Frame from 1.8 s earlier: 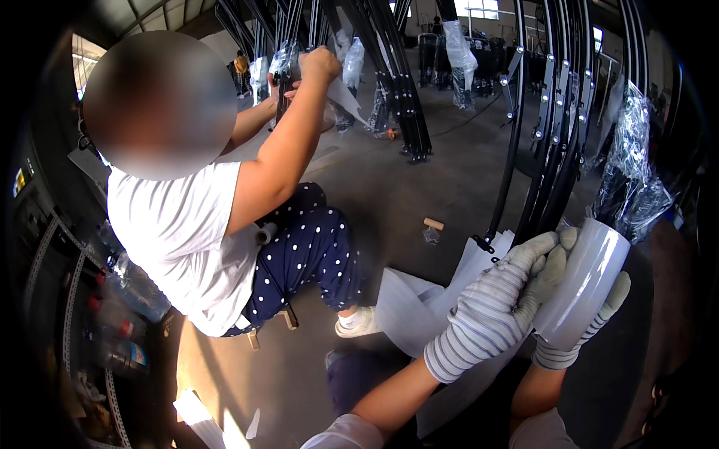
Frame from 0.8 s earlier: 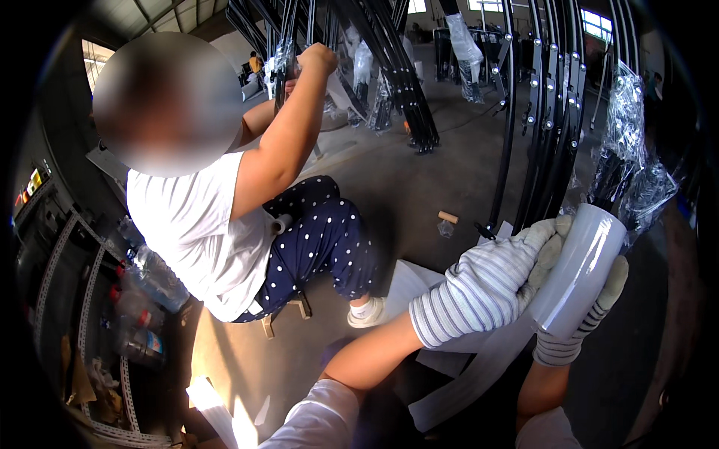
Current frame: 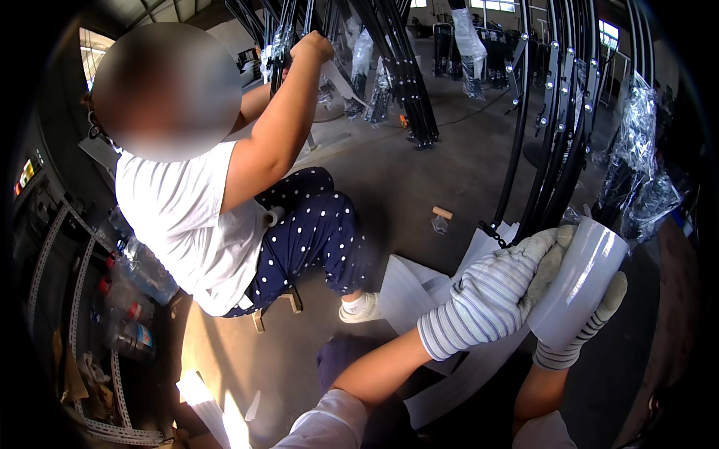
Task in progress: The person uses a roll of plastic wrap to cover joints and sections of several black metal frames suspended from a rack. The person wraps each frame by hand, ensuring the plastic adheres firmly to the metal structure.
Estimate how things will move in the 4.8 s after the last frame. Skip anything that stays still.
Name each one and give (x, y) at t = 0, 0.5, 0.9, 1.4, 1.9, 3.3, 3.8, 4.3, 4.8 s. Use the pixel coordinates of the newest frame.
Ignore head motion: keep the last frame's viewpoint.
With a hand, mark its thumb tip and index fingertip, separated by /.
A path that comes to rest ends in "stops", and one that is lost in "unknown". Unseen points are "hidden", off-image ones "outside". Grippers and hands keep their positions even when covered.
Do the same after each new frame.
roll of clear plastic wrap: (577, 283) (577, 286) (577, 292) stops
left hand: (548, 288)/(558, 225) (546, 295)/(554, 229) (539, 295)/(549, 235) (541, 302)/(547, 235) stops
right hand: (641, 277)/(568, 230) (642, 282)/(563, 234) (636, 295)/(568, 244) (642, 288)/(559, 247) (643, 289)/(562, 246) (640, 300)/(569, 247) (637, 299)/(569, 244) (643, 290)/(562, 248) (635, 297)/(569, 239)

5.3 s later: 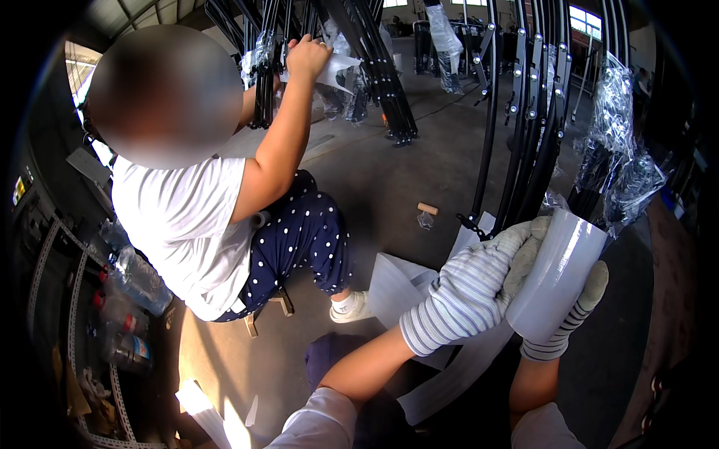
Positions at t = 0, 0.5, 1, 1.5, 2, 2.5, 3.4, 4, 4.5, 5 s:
right hand: (619, 269)/(541, 226) (620, 272)/(544, 227) (621, 275)/(543, 229) (620, 272)/(544, 228) (619, 272)/(544, 227) (619, 276)/(537, 239) stops

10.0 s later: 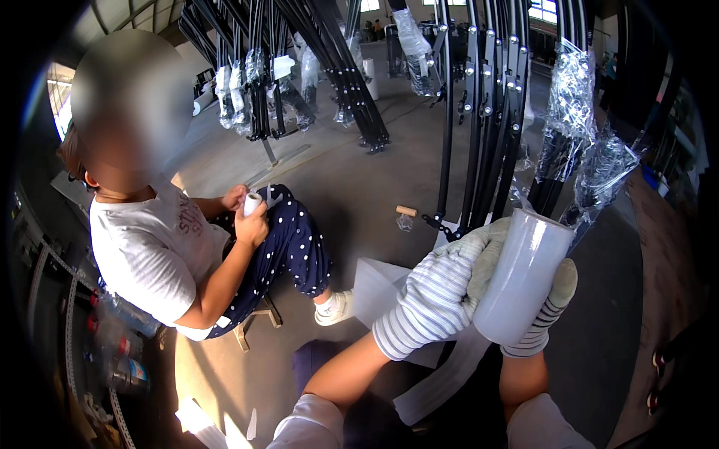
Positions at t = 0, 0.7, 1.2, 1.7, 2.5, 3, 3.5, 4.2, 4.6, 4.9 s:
roll of clear plastic wrap: (522, 277) (532, 265) (529, 265) (530, 265) (550, 268) hidden hidden (607, 291) (602, 261) (597, 246)
plastic-wrapped bundle of black metal frames: (570, 101) (570, 101) (570, 101) (570, 101) (570, 101) (570, 101) (570, 101) (570, 101) (555, 131) (535, 104)
left hand: (500, 291)/(495, 229) (503, 278)/(495, 224) (498, 267)/(500, 220) (497, 267)/(494, 226) (375, 234)/(357, 172) unknown
right hand: (587, 267)/(501, 232) (605, 247)/(505, 228) (598, 254)/(512, 225) (595, 250)/(508, 225) (626, 277)/(542, 216) (647, 369)/(640, 386) (659, 358)/(637, 354) (646, 296)/(629, 201) (652, 265)/(607, 177) (647, 245)/(587, 169)

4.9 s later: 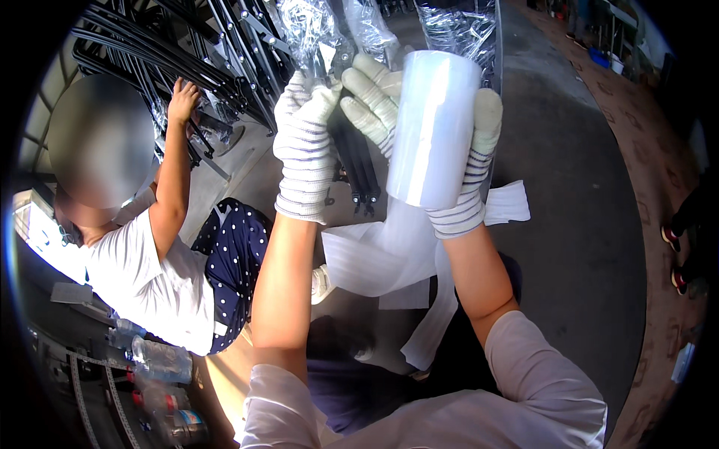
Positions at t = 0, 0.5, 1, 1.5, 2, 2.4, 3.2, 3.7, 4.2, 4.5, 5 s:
roll of clear plastic wrap: (434, 129) (507, 204) hidden hidden (315, 35) (338, 27) (375, 28) (347, 36) (314, 80) (307, 131) (321, 134)
plastic-wrapped bundle of black metal frames: (312, 39) (308, 26) (349, 29) (358, 10) (331, 11) stops
bunch of bare black metal frames: (267, 51) (267, 51) (267, 51) (267, 51) (267, 51) (267, 51) (299, 5) (297, 15) (279, 20) (303, 32) (333, 40)
left hand: (327, 84)/(318, 66) (355, 146)/(318, 100) (421, 98)/(322, 61) (397, 138)/(360, 74) (284, 87)/(279, 77) outside (340, 15)/(353, 7) (333, 29)/(339, 30) (324, 44)/(340, 36) (344, 90)/(347, 67) (372, 96)/(365, 74)
right hand: (511, 96)/(387, 60) (569, 155)/(446, 110) unknown

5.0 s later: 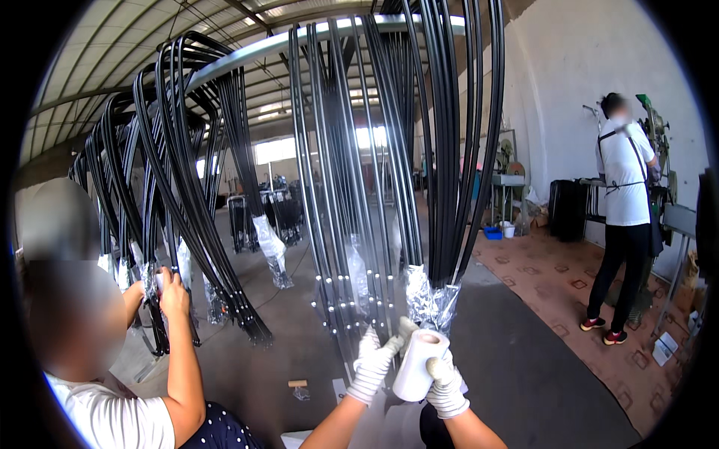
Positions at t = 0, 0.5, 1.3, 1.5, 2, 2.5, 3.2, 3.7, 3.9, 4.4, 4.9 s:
roll of clear plastic wrap: (419, 365) (391, 364) (417, 367) (421, 372) (434, 378) (409, 394) (373, 423) (379, 401) (387, 389) (426, 392) (414, 386)
bunch of bare black metal frames: (382, 301) (368, 292) (383, 286) (381, 286) (380, 294) stops
left hand: (401, 338)/(393, 323) (384, 330)/(386, 317) (405, 343)/(391, 318) (407, 344)/(390, 319) (406, 383)/(387, 356) (426, 416)/(382, 387) (370, 404)/(369, 395) (333, 363)/(334, 355) (342, 378)/(335, 364) (386, 395)/(376, 375) (410, 419)/(392, 389)
right hand: (434, 364)/(412, 332) (396, 360)/(380, 325) (418, 373)/(418, 339) (423, 379)/(418, 343) (472, 354)/(419, 354) (435, 394)/(408, 368) (390, 416)/(366, 395) (398, 381)/(360, 376) (412, 369)/(367, 363) (463, 378)/(413, 354) (452, 361)/(405, 348)

